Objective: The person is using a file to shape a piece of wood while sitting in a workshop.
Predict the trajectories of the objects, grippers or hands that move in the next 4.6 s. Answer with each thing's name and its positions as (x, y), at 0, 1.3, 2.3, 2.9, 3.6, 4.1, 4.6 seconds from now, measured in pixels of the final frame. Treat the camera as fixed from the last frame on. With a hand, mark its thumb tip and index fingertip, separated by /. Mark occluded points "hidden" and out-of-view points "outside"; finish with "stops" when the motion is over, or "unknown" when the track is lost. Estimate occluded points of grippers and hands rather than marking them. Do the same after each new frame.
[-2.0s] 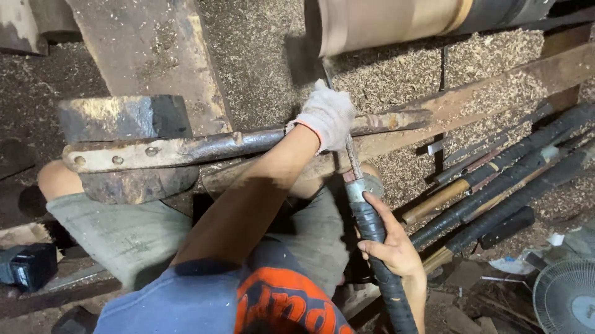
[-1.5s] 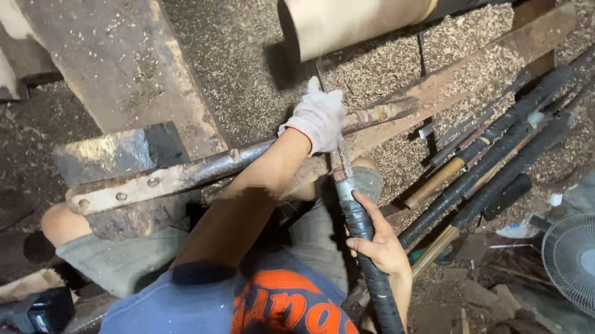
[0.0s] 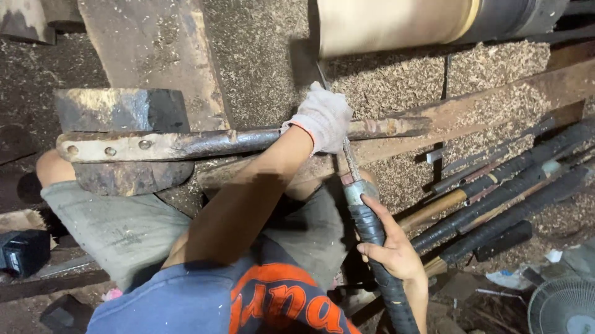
long turning chisel with black-wrapped wooden handle and pale ferrule: (369, 227) (342, 238) (333, 239) (367, 228) (366, 230) (347, 233) (336, 240)
left hand: (335, 149)/(330, 128) (335, 138)/(337, 123) (334, 137)/(338, 119) (327, 136)/(325, 124) (330, 136)/(329, 123) (335, 138)/(334, 123) (349, 135)/(349, 123)
right hand: (360, 253)/(363, 200) (330, 257)/(348, 206) (321, 255)/(344, 204) (365, 251)/(369, 196) (361, 251)/(365, 197) (338, 255)/(354, 203) (318, 253)/(344, 203)

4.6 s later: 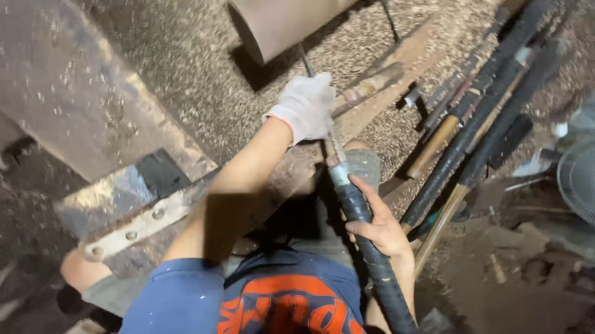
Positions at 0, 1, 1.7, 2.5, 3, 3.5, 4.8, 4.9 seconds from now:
long turning chisel with black-wrapped wooden handle and pale ferrule: (357, 213) (455, 140) (469, 96) stops
turning chisel with black-taped handle and blue metal ferrule: hidden hidden (430, 137) (504, 277) (366, 227) (355, 218) (360, 205) (358, 206)
long tool-rest bar with three holes in its flat end: (209, 186) (209, 186) (229, 150) (284, 168) (270, 133) (262, 147) (270, 146) (270, 146)
left hand: (327, 117)/(323, 107) (258, 78)/(228, 2) (213, 178)/(223, 124) (268, 179)/(284, 151) (287, 129)/(307, 114) (325, 131)/(338, 111) (327, 128)/(332, 113) (327, 130)/(331, 113)
right hand: (347, 232)/(351, 179) (424, 156)/(453, 136) (423, 121)/(435, 114) (485, 324)/(493, 289) (375, 278)/(374, 231) (356, 281)/(368, 225) (364, 265)/(371, 211) (364, 266)/(370, 213)

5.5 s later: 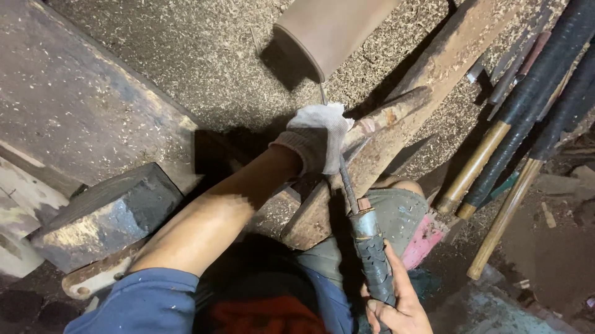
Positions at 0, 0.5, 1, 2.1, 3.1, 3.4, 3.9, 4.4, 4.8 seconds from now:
turning chisel with black-taped handle and blue metal ferrule: (370, 247) (372, 246) (371, 245) (371, 244) (374, 239) (374, 236) (376, 236) (378, 237) (375, 233)
left hand: (350, 126)/(337, 122) (354, 121)/(339, 120) (337, 153)/(340, 125) (343, 138)/(335, 124) (334, 141)/(328, 119) (349, 127)/(333, 116) (337, 152)/(333, 127) (340, 140)/(332, 122) (347, 118)/(333, 111)
right hand: (371, 308)/(383, 243) (373, 306)/(386, 240) (373, 304)/(388, 237) (374, 306)/(390, 238) (375, 296)/(387, 231) (378, 298)/(390, 229) (379, 299)/(390, 229) (380, 297)/(393, 230) (379, 293)/(391, 225)

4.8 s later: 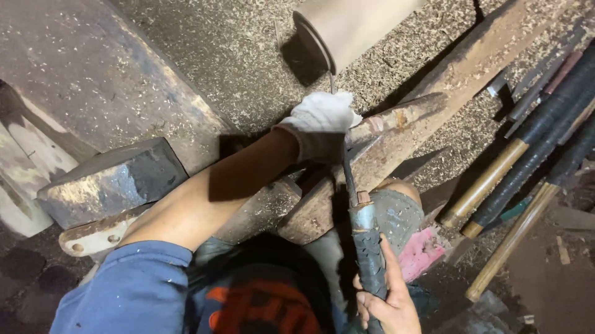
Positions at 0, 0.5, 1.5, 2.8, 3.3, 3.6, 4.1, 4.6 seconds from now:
turning chisel with black-taped handle and blue metal ferrule: (366, 240) (366, 243) (370, 236) (345, 258) (348, 255) (348, 254) (352, 252) (355, 248)
left hand: (354, 120)/(342, 111) (351, 119)/(340, 113) (350, 119)/(350, 110) (357, 118)/(347, 118) (345, 129)/(348, 118) (347, 125)/(357, 110) (340, 136)/(358, 111) (343, 127)/(353, 110)
right hand: (361, 302)/(385, 235) (359, 305)/(383, 237) (365, 296)/(387, 231) (342, 330)/(366, 265) (343, 321)/(368, 260) (342, 317)/(368, 260) (347, 318)/(371, 255) (353, 313)/(373, 254)

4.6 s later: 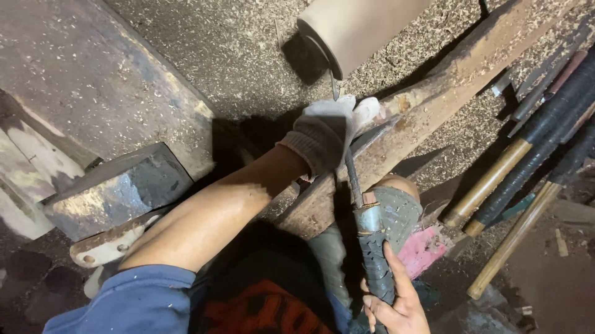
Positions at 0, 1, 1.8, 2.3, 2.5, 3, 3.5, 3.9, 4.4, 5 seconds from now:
turning chisel with black-taped handle and blue metal ferrule: (371, 242) (372, 238) (373, 234) (370, 233) (375, 232) (380, 231) (375, 230) (379, 231) (383, 227) (380, 224)
left hand: (359, 123)/(368, 107) (346, 136)/(358, 113) (349, 134)/(356, 113) (353, 137)/(370, 115) (350, 136)/(367, 113) (345, 140)/(363, 115) (346, 142)/(368, 115) (348, 139)/(365, 115) (355, 139)/(366, 117) (311, 157)/(317, 141)
right hand: (369, 307)/(387, 249) (372, 304)/(386, 242) (373, 297)/(387, 237) (369, 295)/(384, 235) (373, 293)/(388, 233) (378, 288)/(392, 229) (374, 292)/(388, 232) (378, 293)/(391, 231) (381, 284)/(394, 230) (378, 282)/(392, 228)

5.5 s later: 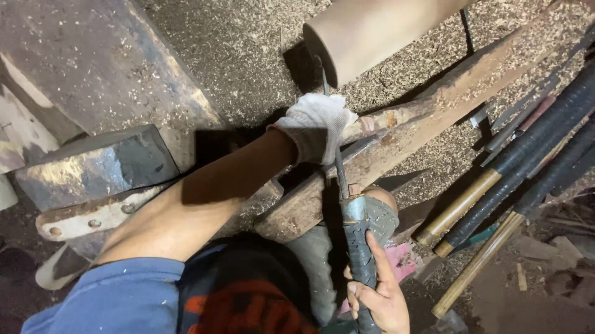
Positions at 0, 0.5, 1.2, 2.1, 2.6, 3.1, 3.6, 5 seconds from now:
turning chisel with black-taped handle and blue metal ferrule: (356, 233) (354, 235) (359, 232) (355, 231) (357, 230) (358, 229) (356, 225) outside
left hand: (325, 154)/(330, 133) (321, 157)/(324, 135) (325, 152)/(330, 134) (328, 150)/(335, 130) (333, 143)/(344, 124) (326, 145)/(333, 127) (336, 131)/(334, 122) (301, 34)/(325, 45)
right hand: (352, 291)/(369, 236) (350, 290)/(369, 238) (354, 290)/(373, 236) (352, 286)/(370, 234) (354, 286)/(372, 233) (355, 282)/(372, 231) (353, 279)/(370, 226) outside

